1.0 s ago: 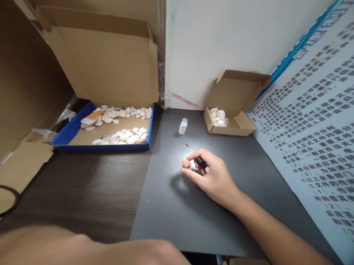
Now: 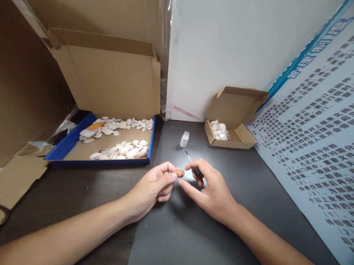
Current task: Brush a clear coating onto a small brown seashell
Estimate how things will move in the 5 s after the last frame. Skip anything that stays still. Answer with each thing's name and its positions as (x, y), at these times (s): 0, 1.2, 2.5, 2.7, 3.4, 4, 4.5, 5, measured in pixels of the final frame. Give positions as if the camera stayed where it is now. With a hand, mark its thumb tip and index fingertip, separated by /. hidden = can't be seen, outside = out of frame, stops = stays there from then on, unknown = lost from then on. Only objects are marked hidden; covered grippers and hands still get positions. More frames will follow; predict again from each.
black-capped applicator brush: (196, 170) (198, 186) (198, 191) (200, 191) (202, 185) (199, 184) (199, 194) (200, 188)
right hand: (184, 181)/(186, 174) (194, 189)/(195, 198) (193, 193)/(196, 199) (198, 197)/(197, 200) (198, 191)/(196, 193) (195, 189)/(195, 194) (195, 196)/(194, 203) (196, 193)/(196, 201)

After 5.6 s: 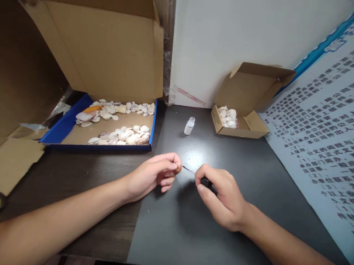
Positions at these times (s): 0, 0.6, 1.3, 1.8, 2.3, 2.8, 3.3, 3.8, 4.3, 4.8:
black-capped applicator brush: (205, 182) (203, 183) (204, 182) (206, 185) (203, 188) (206, 184) (202, 190) (210, 184) (205, 187) (207, 189)
left hand: (181, 167)/(174, 171) (180, 167)/(174, 171) (181, 166)/(176, 170) (183, 162)/(180, 165) (182, 164)/(180, 167) (182, 165)/(178, 168) (180, 167)/(179, 168) (180, 163)/(183, 166) (180, 155)/(181, 170) (179, 156)/(179, 173)
right hand: (202, 186)/(201, 192) (200, 186)/(200, 192) (202, 188)/(202, 193) (201, 188)/(201, 194) (200, 190)/(198, 196) (198, 184)/(205, 195) (194, 191)/(200, 200) (200, 181)/(209, 198) (202, 192)/(202, 199) (207, 197)/(202, 199)

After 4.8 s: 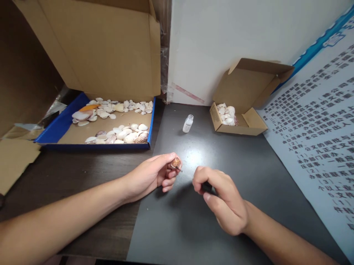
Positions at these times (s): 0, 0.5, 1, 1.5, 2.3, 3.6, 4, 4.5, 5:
black-capped applicator brush: (205, 186) (210, 176) (205, 180) (206, 174) (205, 171) (206, 179) stops
left hand: (177, 153)/(177, 171) (178, 155)/(175, 170) (177, 157)/(174, 172) (176, 157)/(176, 171) (177, 158)/(176, 171) (180, 161)/(175, 170) (179, 161)/(173, 168) (179, 160)/(172, 169) (177, 161)/(173, 170)
right hand: (206, 194)/(200, 196) (206, 184)/(199, 178) (206, 192)/(194, 181) (199, 182)/(204, 170) (205, 177)/(201, 167) (204, 183)/(204, 177) (206, 180)/(207, 173) (204, 180)/(205, 174) (207, 179)/(205, 173)

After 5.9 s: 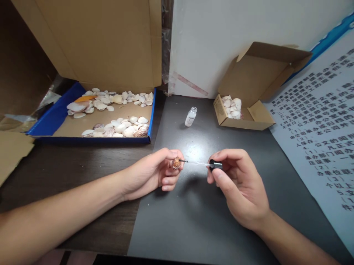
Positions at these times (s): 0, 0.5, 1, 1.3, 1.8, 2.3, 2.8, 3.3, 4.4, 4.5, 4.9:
black-capped applicator brush: (213, 165) (213, 167) (213, 169) (211, 168) (216, 168) (214, 168) (214, 164) (213, 171) stops
right hand: (213, 171)/(213, 163) (212, 171)/(212, 166) (212, 171)/(212, 167) (210, 170)/(210, 168) (215, 170)/(215, 167) (212, 170)/(214, 167) (214, 169)/(215, 163) (211, 171)/(211, 169) (210, 174)/(210, 173) stops

